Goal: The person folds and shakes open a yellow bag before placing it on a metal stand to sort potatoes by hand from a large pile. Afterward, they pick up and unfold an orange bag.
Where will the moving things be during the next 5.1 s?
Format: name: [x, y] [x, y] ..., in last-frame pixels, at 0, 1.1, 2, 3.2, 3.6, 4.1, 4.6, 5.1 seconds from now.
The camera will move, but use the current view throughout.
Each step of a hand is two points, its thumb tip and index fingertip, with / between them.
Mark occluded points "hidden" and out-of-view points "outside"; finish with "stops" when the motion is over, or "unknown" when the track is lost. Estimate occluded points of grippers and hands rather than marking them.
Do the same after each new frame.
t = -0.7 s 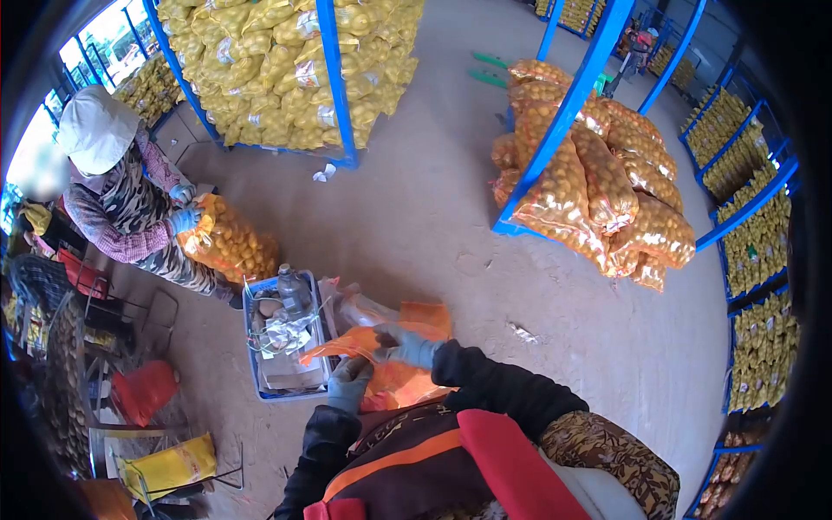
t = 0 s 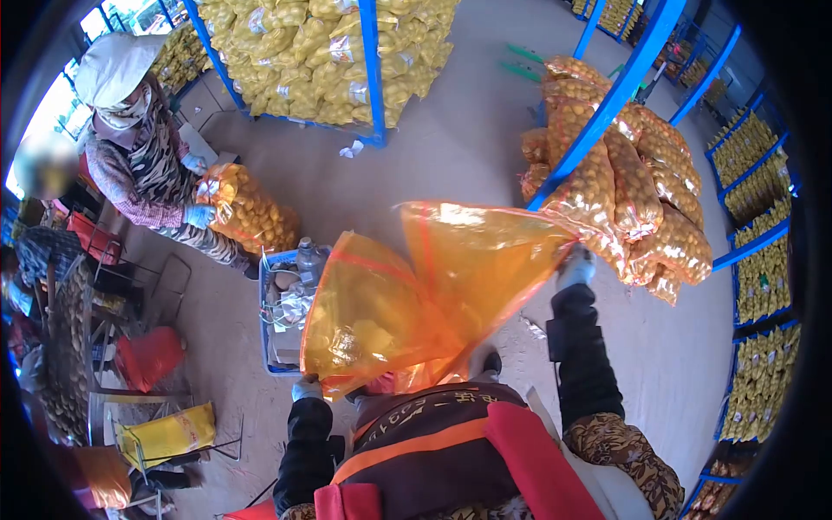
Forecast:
orange mesh bag: [364, 316] [385, 340] [416, 241] [464, 332] [458, 358] [437, 348] [443, 338] [460, 333]
orange mesh bag: [481, 266] [532, 252] [474, 319] hidden hidden hidden hidden hidden
left hand: [317, 376]/[316, 374] [353, 391]/[333, 356] [313, 365]/[238, 321] [351, 311]/[330, 302] [464, 338]/[457, 312] [436, 319]/[436, 322] [380, 310]/[388, 302] [380, 320]/[374, 305]
right hand: [579, 243]/[573, 242] [538, 257]/[536, 253] [458, 299]/[431, 313] [527, 286]/[524, 287] [456, 331]/[452, 324] [420, 340]/[421, 327] [494, 296]/[493, 281] [522, 274]/[507, 269]

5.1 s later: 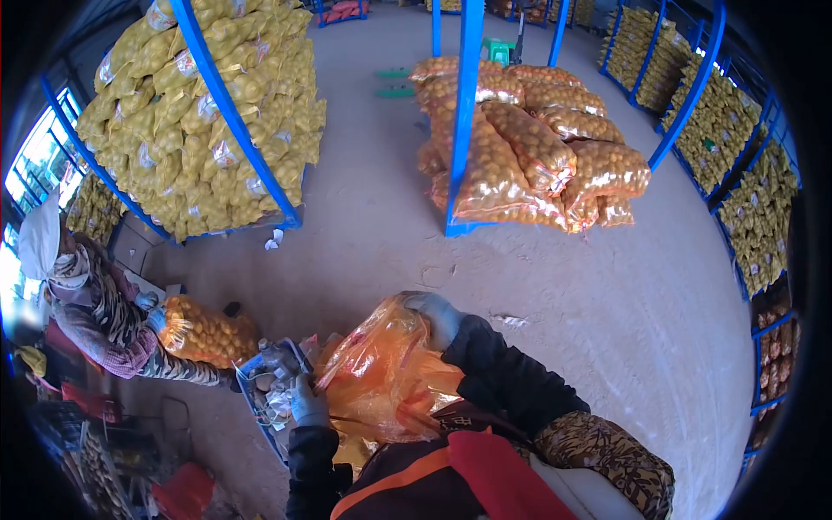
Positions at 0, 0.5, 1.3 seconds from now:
left hand: [322, 389]/[311, 378] [280, 386]/[290, 383] [290, 411]/[287, 400]
right hand: [400, 302]/[385, 304] [435, 330]/[428, 309] [446, 317]/[437, 304]

